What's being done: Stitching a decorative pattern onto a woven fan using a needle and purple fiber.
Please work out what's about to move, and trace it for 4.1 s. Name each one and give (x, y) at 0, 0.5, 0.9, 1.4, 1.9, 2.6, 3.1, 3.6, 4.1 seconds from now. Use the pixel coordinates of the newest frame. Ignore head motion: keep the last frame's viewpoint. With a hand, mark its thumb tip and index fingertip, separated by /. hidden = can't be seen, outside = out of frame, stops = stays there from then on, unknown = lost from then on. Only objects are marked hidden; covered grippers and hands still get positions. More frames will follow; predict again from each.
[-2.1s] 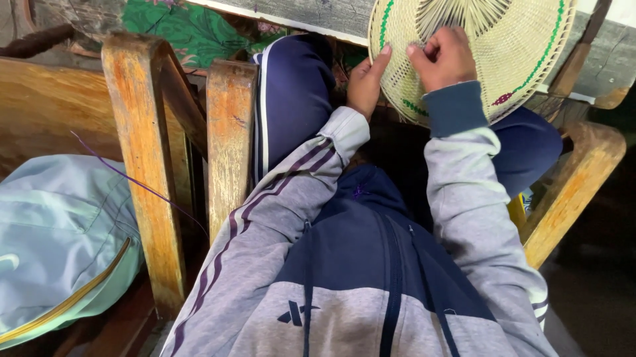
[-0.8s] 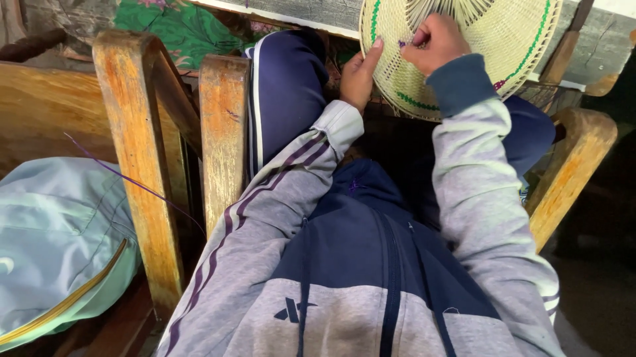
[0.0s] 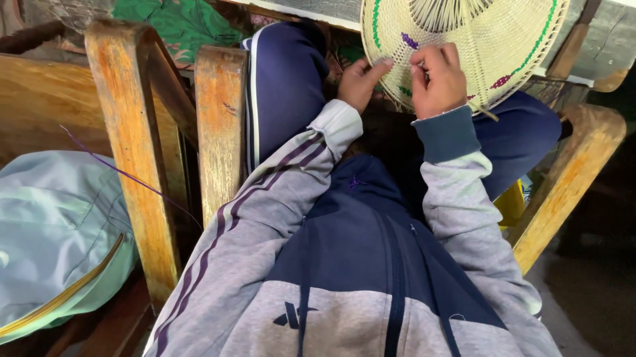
thin stick needle: (469, 104) (471, 97) (468, 98) (468, 97) (469, 97) (460, 103) (454, 115) (448, 127) (442, 139)
left hand: (390, 62)/(389, 62) (393, 63)/(394, 65) (392, 62)/(394, 64) (394, 62)/(394, 66) (394, 61)/(395, 64) (393, 63)/(394, 65) (393, 62)/(395, 61) (384, 53)/(391, 48) (373, 48)/(376, 41)
right hand: (417, 67)/(414, 64) (420, 68)/(409, 60) (418, 67)/(407, 59) (421, 68)/(407, 59) (421, 64)/(406, 58) (414, 64)/(407, 57) (411, 59)/(400, 54) (409, 64)/(399, 59) (399, 117)/(393, 103)

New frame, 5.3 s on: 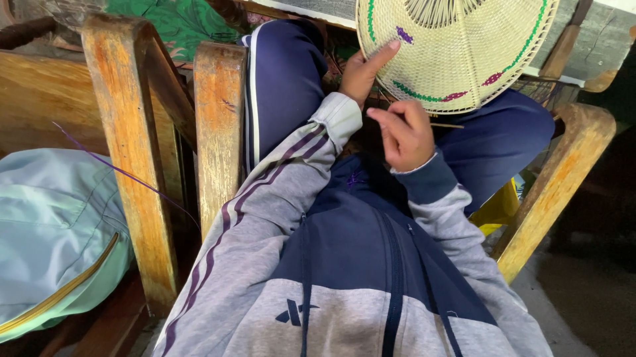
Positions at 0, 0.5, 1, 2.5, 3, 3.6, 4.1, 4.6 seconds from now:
thin stick needle: (435, 124) hidden hidden (490, 10) (495, 17) (492, 17) (480, 30) (486, 24)
right hand: (388, 119)/(370, 110) (427, 33)/(415, 33) (414, 33)/(402, 33) (416, 26)/(401, 33) (415, 31)/(408, 36) stops

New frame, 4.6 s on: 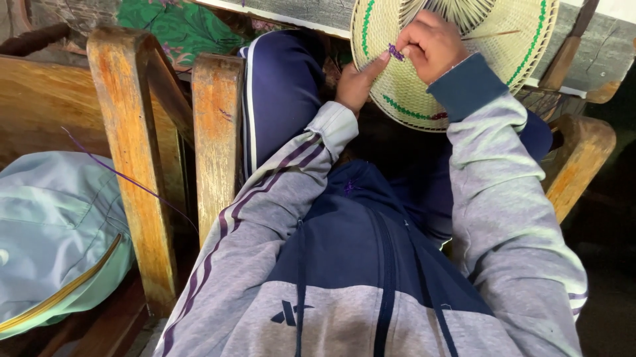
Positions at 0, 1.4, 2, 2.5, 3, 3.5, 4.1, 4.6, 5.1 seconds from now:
left hand: (388, 56)/(390, 49) (389, 55)/(391, 48) (389, 56)/(392, 50) (389, 57)/(392, 51) (391, 57)/(393, 51) (390, 58)/(392, 51) (385, 57)/(389, 54) (386, 59)/(388, 52) (358, 54)/(370, 51)
right hand: (411, 47)/(402, 48) (414, 45)/(405, 45) (410, 46)/(402, 46) (407, 47)/(404, 49) (413, 43)/(409, 35) (412, 11)/(417, 21) (394, 46)/(417, 47) (403, 53)/(416, 51) (460, 41)/(443, 38)

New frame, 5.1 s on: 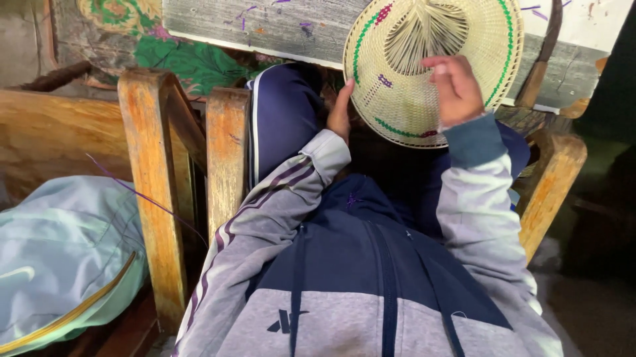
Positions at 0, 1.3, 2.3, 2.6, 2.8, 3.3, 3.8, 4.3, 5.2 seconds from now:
thin stick needle: hidden (389, 185) hidden hidden hidden hidden hidden (395, 148) (388, 118)
left hand: (351, 82)/(363, 78) (378, 85)/(370, 81) (385, 87)/(377, 87) (384, 88)/(377, 91) stops
right hand: (439, 68)/(425, 66) (409, 137)/(407, 135) (398, 107)/(396, 100) (398, 105)/(395, 97) (396, 105)/(392, 98) (393, 98)/(383, 89) (380, 149)/(373, 143) (396, 152)/(384, 143) (386, 109)/(387, 104)

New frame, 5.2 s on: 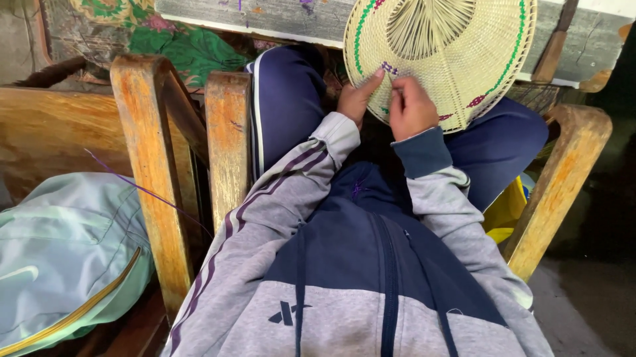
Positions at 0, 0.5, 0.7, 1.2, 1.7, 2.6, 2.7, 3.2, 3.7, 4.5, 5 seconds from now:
thin stick needle: (396, 100) (391, 82) (391, 81) (391, 82) (392, 81) (390, 83) (390, 83) (388, 82) (388, 80) hidden hidden
right hand: (394, 91)/(394, 85) (394, 87)/(393, 82) (394, 87)/(394, 82) (394, 88)/(394, 81) (395, 87)/(394, 82) (394, 85)/(394, 80) (393, 83)/(394, 79) (396, 78)/(394, 75) (395, 72)/(395, 68) stops

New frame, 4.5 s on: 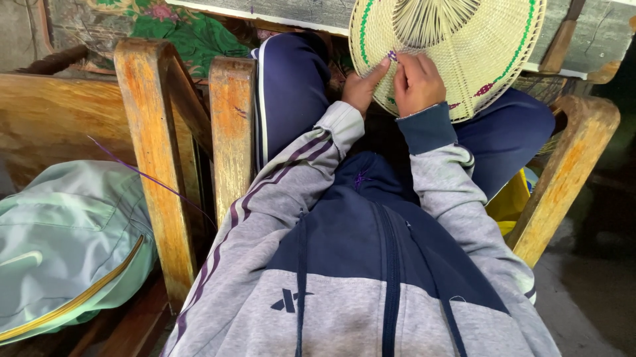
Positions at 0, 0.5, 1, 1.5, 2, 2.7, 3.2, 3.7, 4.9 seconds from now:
thin stick needle: hidden hidden hidden hidden hidden (382, 122) (380, 119) hidden (413, 63)
right hand: (403, 64)/(397, 54) (405, 66)/(397, 56) (406, 64)/(398, 57) (403, 66)/(398, 58) (394, 64)/(390, 56) (388, 132)/(386, 121) (382, 131)/(387, 104) (413, 82)/(408, 69) (412, 65)/(413, 58)

